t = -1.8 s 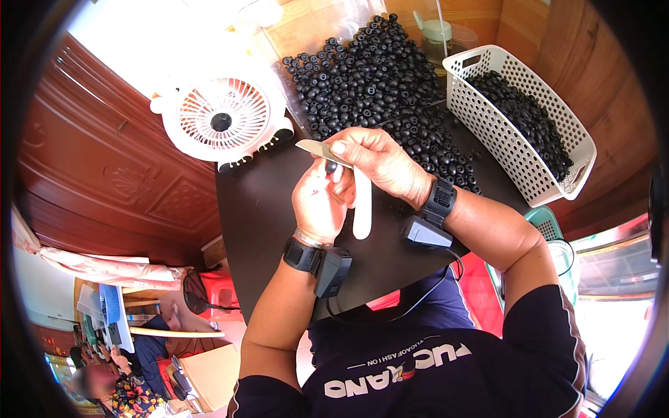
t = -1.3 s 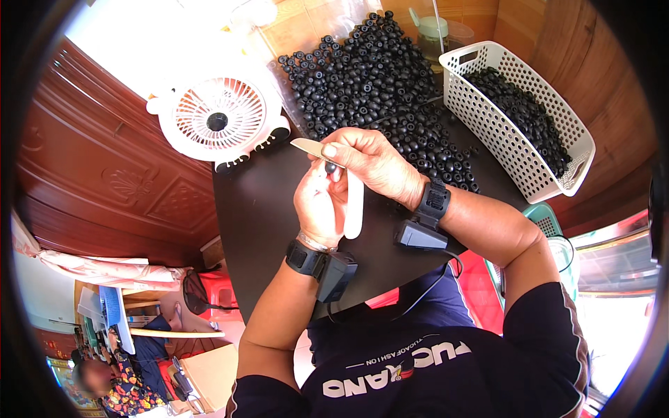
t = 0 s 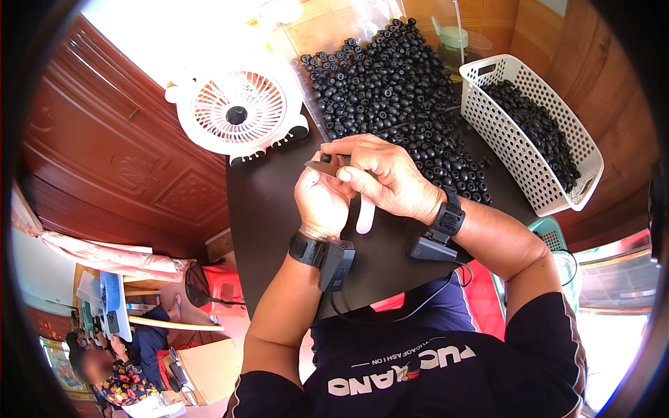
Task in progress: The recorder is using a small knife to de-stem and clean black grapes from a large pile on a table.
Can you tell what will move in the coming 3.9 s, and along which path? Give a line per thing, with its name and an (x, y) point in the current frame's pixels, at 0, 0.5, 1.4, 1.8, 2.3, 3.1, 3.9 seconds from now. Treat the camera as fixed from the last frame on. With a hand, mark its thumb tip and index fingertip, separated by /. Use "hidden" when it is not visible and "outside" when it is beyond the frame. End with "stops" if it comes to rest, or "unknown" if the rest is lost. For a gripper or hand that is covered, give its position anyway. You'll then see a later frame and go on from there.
folding knife with pale handle: (366, 199) (365, 208) (377, 177) (374, 183) (374, 185) (373, 183) (376, 151)
small black grape-like piece: (325, 159) (316, 158) (337, 165) (340, 169) (343, 170) (346, 167) (439, 61)
left hand: (314, 159)/(333, 150) (308, 154)/(320, 157) (324, 156)/(337, 177) (326, 156)/(341, 173) (326, 157)/(342, 168) (332, 156)/(345, 170) (426, 49)/(440, 66)
right hand: (344, 178)/(351, 176) (344, 185)/(337, 178) (363, 142)/(346, 151) (355, 149)/(336, 153) (353, 152)/(339, 159) (353, 149)/(344, 163) (369, 114)/(368, 128)

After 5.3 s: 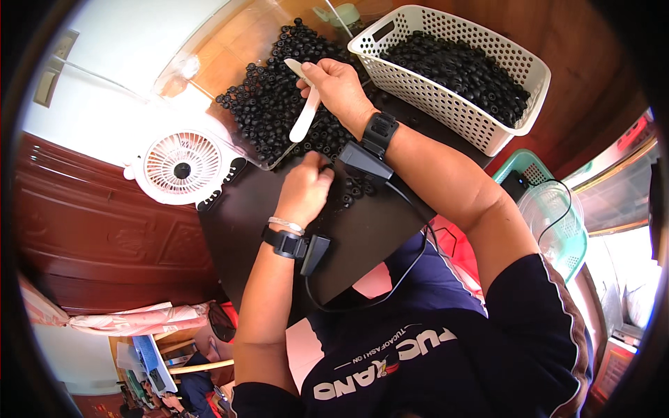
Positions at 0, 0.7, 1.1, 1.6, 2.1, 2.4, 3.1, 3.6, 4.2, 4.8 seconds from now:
folding knife with pale handle: (314, 93) (294, 183) (292, 187) (293, 176) (289, 185) (291, 188) (288, 190) (287, 196) (283, 200) (283, 202)
small black grape-like piece: hidden (274, 179) (275, 177) (276, 173) (282, 180) (278, 182) hidden hidden hidden (248, 187)
left hand: (325, 172)/(322, 166) (263, 178)/(280, 178) (267, 174)/(286, 171) (275, 176)/(284, 172) (268, 178)/(285, 179) (261, 176)/(280, 172) (260, 180)/(273, 175) (253, 181)/(266, 174) (246, 186)/(261, 175) (234, 189)/(252, 189)
right hand: (305, 66)/(302, 80) (266, 164)/(270, 176) (265, 168)/(273, 182) (267, 150)/(276, 166) (262, 166)/(269, 178) (265, 169)/(266, 181) (263, 168)/(263, 177) (260, 180)/(259, 186) (257, 183)/(266, 193) (259, 186)/(268, 194)

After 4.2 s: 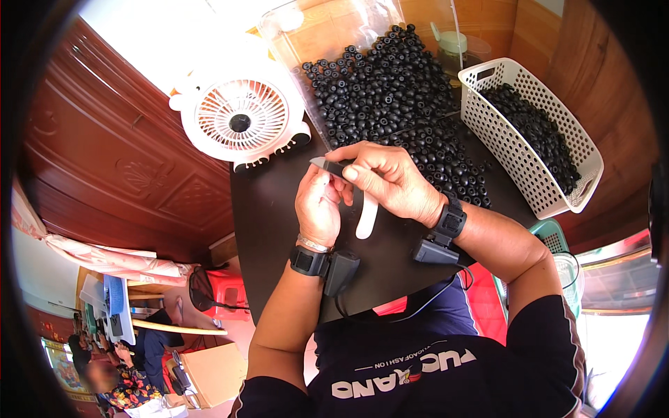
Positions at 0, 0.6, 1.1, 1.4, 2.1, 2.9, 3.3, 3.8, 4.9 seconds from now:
small black grape-like piece: hidden (322, 169) (344, 179) (346, 180) (348, 182) (337, 177) (343, 181) (344, 181) (328, 174)
left hand: (318, 167)/(338, 162) (306, 165)/(324, 173) (329, 171)/(346, 183) (329, 172)/(347, 182) (333, 174)/(347, 186) (324, 168)/(340, 187) (324, 167)/(344, 184) (331, 171)/(345, 188) (311, 168)/(330, 178)
right hand: (351, 170)/(349, 184) (355, 175)/(355, 186) (358, 153)/(335, 160) (355, 157)/(336, 165) (350, 164)/(341, 175) (360, 153)/(342, 166) (353, 161)/(336, 165) (353, 162)/(337, 166) (351, 177)/(348, 183)

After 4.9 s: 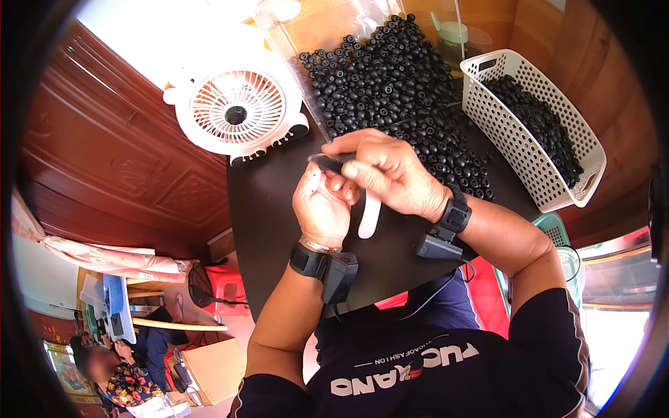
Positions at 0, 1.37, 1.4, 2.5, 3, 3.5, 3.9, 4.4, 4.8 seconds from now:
folding knife with pale handle: (373, 194) (380, 175) (380, 174) (375, 189) (373, 191) (380, 173) (379, 178) (369, 204) (365, 217)
small black grape-like piece: (326, 166) (324, 166) (325, 166) (338, 174) (341, 175) (337, 166) (338, 165) (330, 164) (330, 146)
left hand: (309, 160)/(328, 170) (310, 160)/(329, 176) (310, 160)/(330, 177) (319, 162)/(345, 170) (325, 163)/(339, 176) (319, 164)/(342, 171) (322, 165)/(343, 167) (315, 165)/(339, 158) (313, 175)/(332, 155)
right hand: (350, 168)/(347, 174) (361, 140)/(347, 146) (361, 140)/(346, 146) (353, 156)/(332, 156) (351, 159)/(333, 161) (361, 138)/(351, 155) (362, 141)/(350, 157) (348, 181)/(364, 189) (339, 194)/(342, 186)

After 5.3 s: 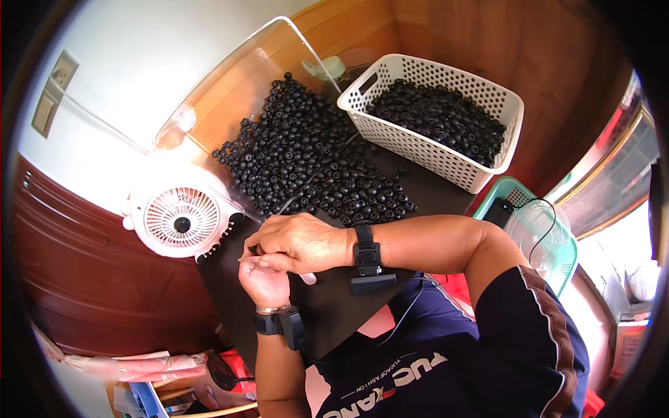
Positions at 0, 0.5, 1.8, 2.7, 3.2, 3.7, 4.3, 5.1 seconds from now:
folding knife with pale handle: (303, 275) (299, 243) (304, 165) (293, 248) (295, 248) (294, 251) (292, 272) (289, 254)
small black grape-like piece: (235, 215) (220, 193) hidden hidden hidden hidden hidden hidden
small black grape-like piece: hidden hidden hidden hidden hidden hidden (255, 248) (266, 257)
left hand: (249, 252)/(258, 232) (202, 191)/(224, 201) (333, 245)/(321, 241) (263, 241)/(278, 235) (264, 238)/(278, 236) (270, 240)/(279, 238) (245, 255)/(256, 237) (252, 257)/(272, 255)
right hand: (265, 265)/(270, 255) (265, 221)/(275, 217) (285, 140)/(298, 144) (267, 230)/(267, 242) (268, 230)/(275, 243) (268, 236)/(266, 243) (268, 264)/(288, 258) (263, 237)/(255, 245)

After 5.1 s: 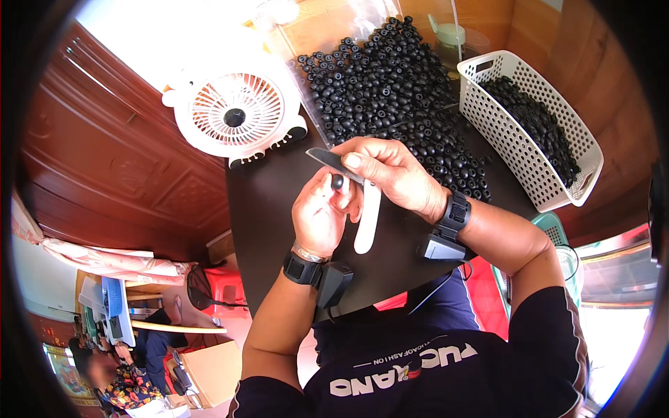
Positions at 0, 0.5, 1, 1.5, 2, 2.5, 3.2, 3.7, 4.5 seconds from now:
small black grape-like piece: (337, 182) (340, 184) (341, 185) (346, 188) (343, 183) (342, 186) (345, 187) (329, 176) (312, 175)
left hand: (320, 176)/(342, 182) (324, 175)/(342, 182) (327, 178)/(341, 184) (329, 179)/(349, 185) (329, 177)/(342, 191) (329, 178)/(342, 191) (326, 177)/(344, 193) (316, 173)/(334, 181) (298, 170)/(316, 183)
right hand: (353, 157)/(333, 163) (349, 162)/(329, 166) (347, 165)/(331, 168) (344, 173)/(342, 186) (353, 159)/(347, 178) (348, 166)/(338, 179) (344, 171)/(344, 186) (350, 173)/(340, 174) (342, 160)/(344, 163)

